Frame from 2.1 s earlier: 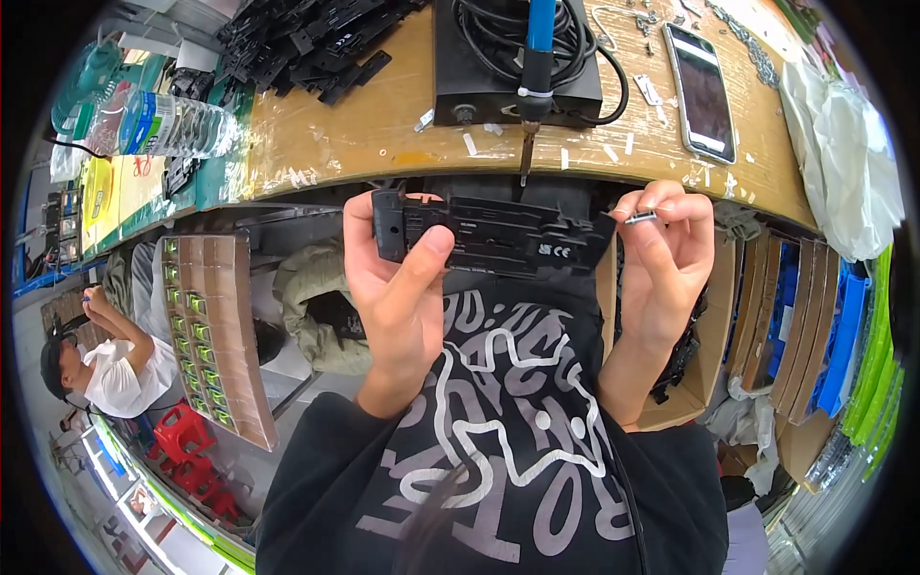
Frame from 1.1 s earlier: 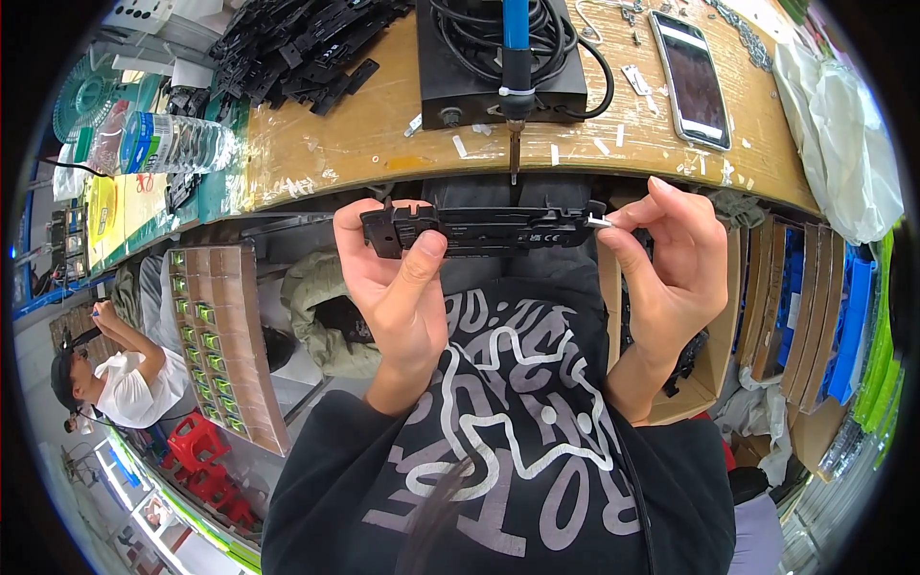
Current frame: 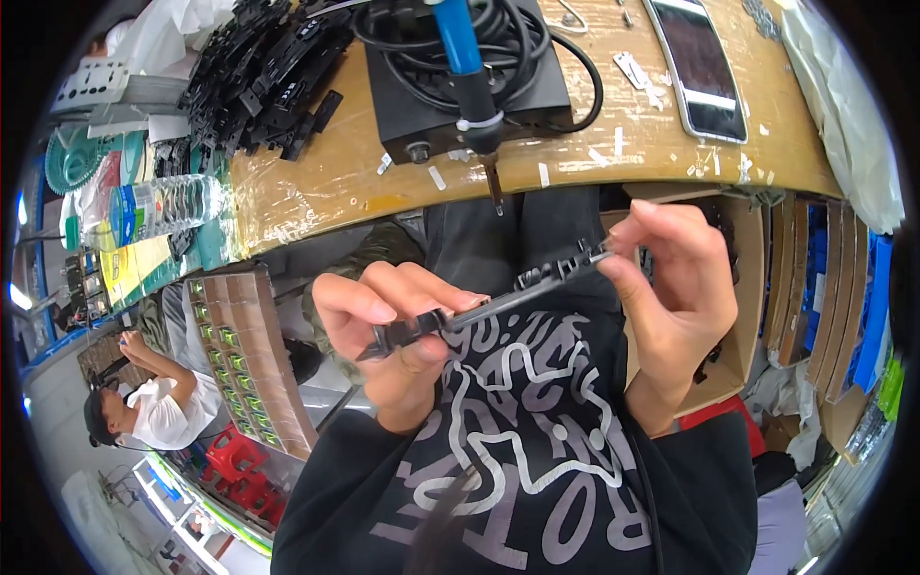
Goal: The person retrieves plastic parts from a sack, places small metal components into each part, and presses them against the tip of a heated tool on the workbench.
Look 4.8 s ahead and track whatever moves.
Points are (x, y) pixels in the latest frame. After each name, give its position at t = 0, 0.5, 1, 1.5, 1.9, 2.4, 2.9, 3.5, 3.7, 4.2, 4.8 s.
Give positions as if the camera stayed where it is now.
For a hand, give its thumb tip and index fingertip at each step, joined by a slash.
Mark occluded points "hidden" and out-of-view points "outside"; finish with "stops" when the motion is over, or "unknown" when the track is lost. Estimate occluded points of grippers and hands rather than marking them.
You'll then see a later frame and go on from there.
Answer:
black plastic toy car chassis: (489, 305) (514, 320) (491, 329) (504, 295) (506, 297) (511, 300) (503, 296) (500, 286) (504, 285) (506, 286) (495, 287)
small silver metal piece: (599, 256) (619, 267) hidden hidden hidden hidden hidden hidden hidden hidden hidden
left hand: (449, 355)/(380, 305) (457, 331)/(415, 257) (506, 305)/(542, 289) (503, 267)/(503, 247) (507, 270)/(509, 242) (510, 274)/(515, 232) (519, 270)/(511, 233) (514, 268)/(501, 239) (518, 264)/(505, 235) (519, 265)/(507, 240) (506, 254)/(511, 228)
right hand: (600, 263)/(642, 203) (612, 268)/(614, 246) (556, 280)/(543, 269) (542, 333)/(538, 305) (535, 337)/(537, 300) (541, 346)/(545, 304) (528, 346)/(541, 303) (529, 335)/(535, 295) (530, 332)/(536, 295) (532, 338)/(542, 299) (512, 324)/(526, 291)

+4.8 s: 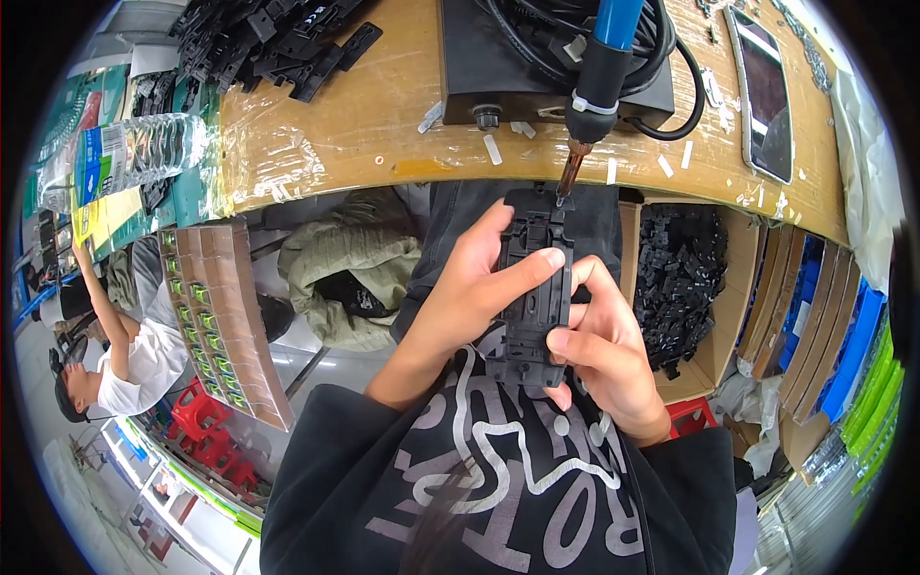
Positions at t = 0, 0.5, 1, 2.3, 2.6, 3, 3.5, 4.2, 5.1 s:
black plastic toy car chassis: (536, 287) (533, 298) (584, 260) hidden hidden hidden hidden hidden hidden
black plastic toy car chassis: hidden hidden hidden hidden hidden hidden hidden (303, 35) (224, 121)
left hand: (555, 254)/(557, 222) (555, 278)/(544, 238) (490, 281)/(470, 209) unknown
right hand: (553, 332)/(568, 296) (554, 348)/(562, 306) (596, 310)/(610, 280) (651, 244)/(639, 243) (713, 248)/(706, 248) (851, 210)/(857, 208) (806, 73)/(808, 63) (805, 71)/(807, 73) (811, 65)/(808, 56)

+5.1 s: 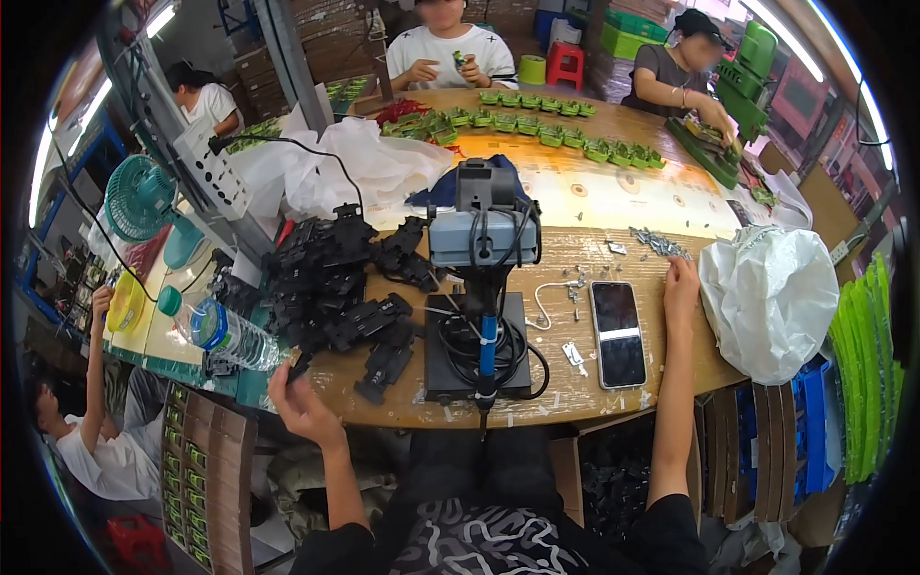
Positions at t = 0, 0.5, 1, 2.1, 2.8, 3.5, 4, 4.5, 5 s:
black plastic toy car chassis: (303, 358) (292, 382) (287, 377) (478, 443) (453, 449) (457, 464) (462, 485) (450, 479) (461, 481)
small silver metal piece: hidden hidden hidden (510, 434) (524, 431) (524, 449) (528, 464) (521, 454) (528, 456)
left hand: (297, 381)/(283, 368) (276, 398)/(261, 394) (286, 381)/(260, 376) (485, 459)/(476, 431) (439, 463)/(416, 448) (447, 481)/(420, 468) (459, 501)/(434, 486) (448, 491)/(424, 476) (464, 493)/(431, 479)
right hand: (674, 266)/(672, 260) (670, 267)/(671, 263) (679, 263)/(680, 258) (511, 442)/(525, 429) (522, 442)/(541, 433) (526, 455)/(538, 450) (530, 466)/(544, 459) (522, 457)/(538, 449) (529, 460)/(542, 453)

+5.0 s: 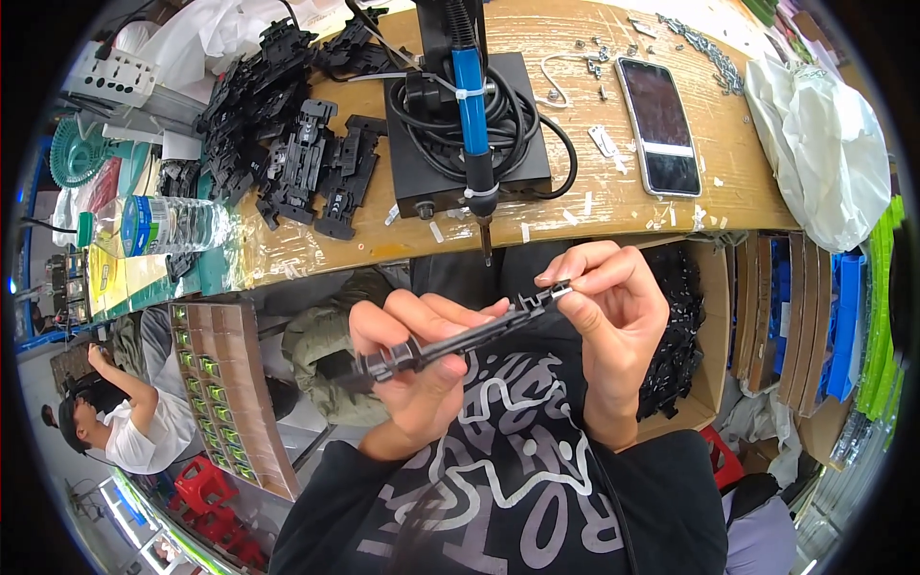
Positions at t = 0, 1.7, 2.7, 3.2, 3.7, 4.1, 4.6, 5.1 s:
black plastic toy car chassis: (457, 341) (492, 335) (490, 333) stops
left hand: (462, 365)/(409, 343) (486, 288)/(487, 282) unknown
right hand: (562, 298)/(583, 286) (513, 324)/(511, 311) (510, 319)/(510, 311) (509, 320)/(507, 306) (510, 314)/(510, 307) stops

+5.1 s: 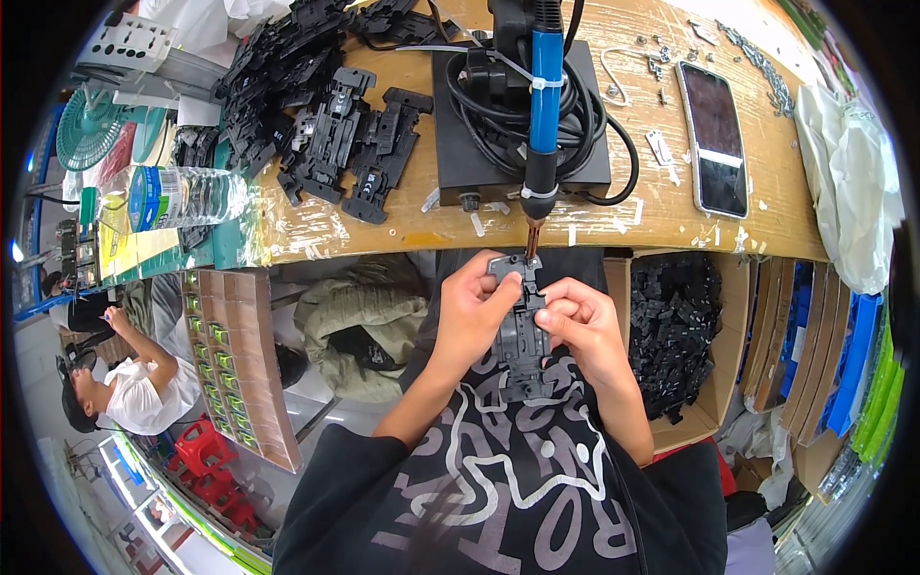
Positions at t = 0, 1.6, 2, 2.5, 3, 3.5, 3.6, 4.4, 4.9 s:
black plastic toy car chassis: (332, 135) (332, 135) (332, 135) (332, 135) (332, 135) (332, 135) (332, 135) (280, 169) (318, 186)
left hand: (517, 277)/(517, 268) (513, 276)/(519, 267) (517, 274)/(517, 266) (516, 273)/(516, 267) (344, 215)/(312, 195) (350, 172)/(305, 147) (348, 175)/(306, 150) (281, 210)/(276, 182) (321, 250)/(302, 198)

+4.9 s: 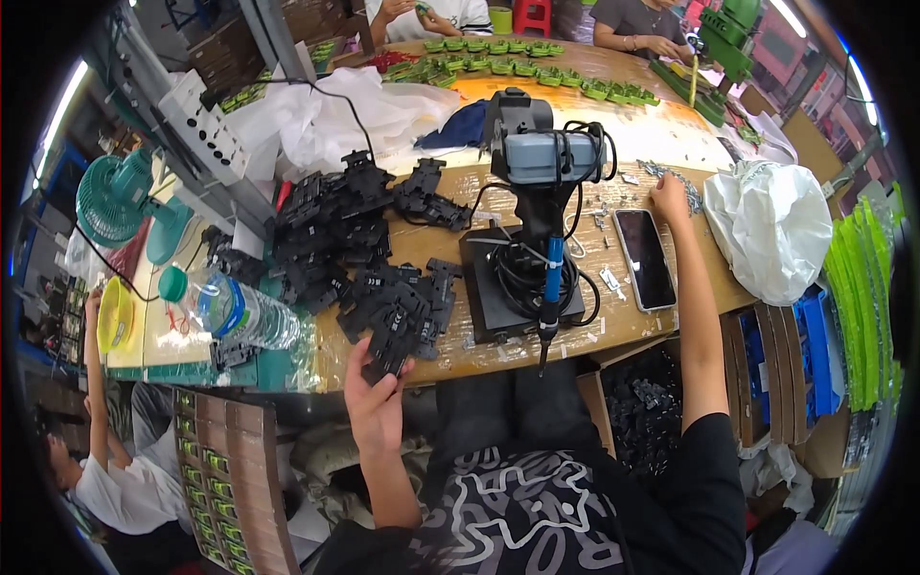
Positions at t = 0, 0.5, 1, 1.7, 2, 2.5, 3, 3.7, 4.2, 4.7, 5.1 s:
black plastic toy car chassis: (394, 331) (453, 373) (557, 386) (562, 407) (558, 410) (560, 472) (547, 447) (545, 425) stops
small silver metal piece: hidden (672, 256) (622, 346) (612, 373) (602, 372) (593, 426) hidden hidden hidden hidden hidden
left hand: (391, 379)/(366, 340) (456, 418)/(417, 384) (540, 419)/(506, 388) (539, 434)/(518, 412) (533, 433)/(517, 418) (555, 438)/(567, 432) (536, 407)/(539, 404) (532, 389)/(532, 391) (531, 388)/(532, 384) stops
right hand: (657, 189)/(660, 190) (675, 261)/(677, 257) (623, 353)/(636, 341) (618, 376)/(628, 364) (609, 376)/(616, 365) (601, 422)/(599, 415) (568, 418)/(564, 405) (560, 419)/(558, 411) stops

